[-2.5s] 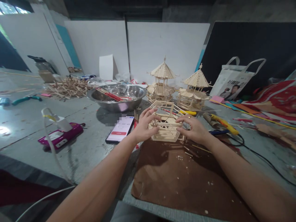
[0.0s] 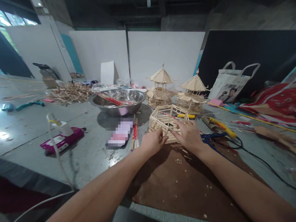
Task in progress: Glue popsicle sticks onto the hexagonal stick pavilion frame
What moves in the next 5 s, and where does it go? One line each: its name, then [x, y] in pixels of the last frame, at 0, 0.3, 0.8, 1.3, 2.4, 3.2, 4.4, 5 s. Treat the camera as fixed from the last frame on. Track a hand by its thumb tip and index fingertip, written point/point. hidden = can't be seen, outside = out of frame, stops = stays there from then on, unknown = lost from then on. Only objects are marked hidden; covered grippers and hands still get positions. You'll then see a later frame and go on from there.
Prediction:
left hand: [166, 137]/[162, 137] [159, 135]/[158, 136] [153, 131]/[154, 133] [152, 130]/[153, 132] [147, 131]/[153, 127] [140, 113]/[149, 118] [149, 120]/[150, 118] [154, 127]/[156, 118]
right hand: [171, 131]/[173, 124] [172, 131]/[171, 125] [180, 119]/[180, 115] [179, 127]/[174, 125] [172, 132]/[169, 131] [170, 134]/[167, 133] [192, 124]/[184, 122] [191, 124]/[184, 121]

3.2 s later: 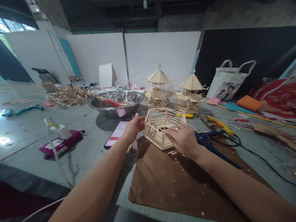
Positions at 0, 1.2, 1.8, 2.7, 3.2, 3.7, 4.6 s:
hexagonal stick pavilion frame: [165, 128] [169, 122] [168, 121] [173, 125] stops
yellow hot glue gun: [221, 125] [221, 125] [221, 125] [220, 123] [220, 123] [220, 121] [210, 150]
left hand: [138, 114]/[147, 119] [146, 120]/[148, 119] [152, 128]/[153, 119] [155, 130]/[157, 129] [158, 135]/[159, 134] [162, 134]/[159, 136] [163, 133]/[160, 137]
right hand: [167, 134]/[165, 134] [189, 123]/[182, 121] [189, 124]/[182, 120] [204, 122]/[199, 116] [223, 125]/[228, 127] [218, 121]/[224, 124] [205, 156]/[204, 150]

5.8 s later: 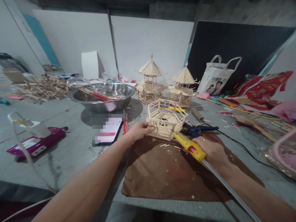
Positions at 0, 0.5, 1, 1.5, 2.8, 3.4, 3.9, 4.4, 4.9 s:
yellow hot glue gun: [190, 146] [191, 147] [190, 147] [189, 147] [187, 149] [186, 148] [188, 147] [188, 147] [197, 144]
left hand: [155, 129]/[152, 132] [149, 124]/[144, 130] [161, 135]/[164, 126] [162, 130]/[160, 129] stops

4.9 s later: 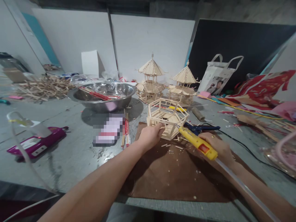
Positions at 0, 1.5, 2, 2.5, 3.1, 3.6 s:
yellow hot glue gun: [199, 144] [208, 107] [206, 113] [207, 115] stops
left hand: [162, 129]/[161, 128] [167, 146]/[168, 149] [170, 149]/[165, 154] [169, 149]/[173, 151] [172, 153]/[173, 146] [165, 143]/[162, 142]
right hand: [196, 146]/[196, 140] [206, 113]/[208, 115] [204, 108]/[207, 115] unknown

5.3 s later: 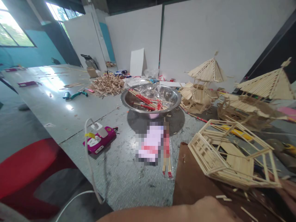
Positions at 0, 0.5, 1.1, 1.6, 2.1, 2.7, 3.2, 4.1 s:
long thin wooden stick: [250, 215] [250, 215] [250, 215] hidden hidden [291, 221] outside outside
left hand: outside outside/[231, 213] [236, 203]/[226, 198] [236, 201]/[227, 196] [228, 177]/[212, 175] [213, 173]/[210, 168] [253, 209]/[245, 191] [225, 169]/[225, 154]

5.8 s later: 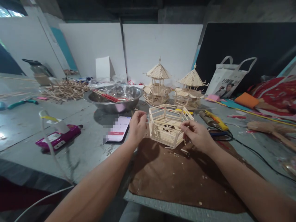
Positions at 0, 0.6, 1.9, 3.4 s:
long thin wooden stick: [166, 123] [166, 124] [166, 125] [188, 125]
right hand: [180, 127]/[180, 129] [179, 126]/[178, 128] [178, 129]/[179, 131] [199, 117]/[195, 115]

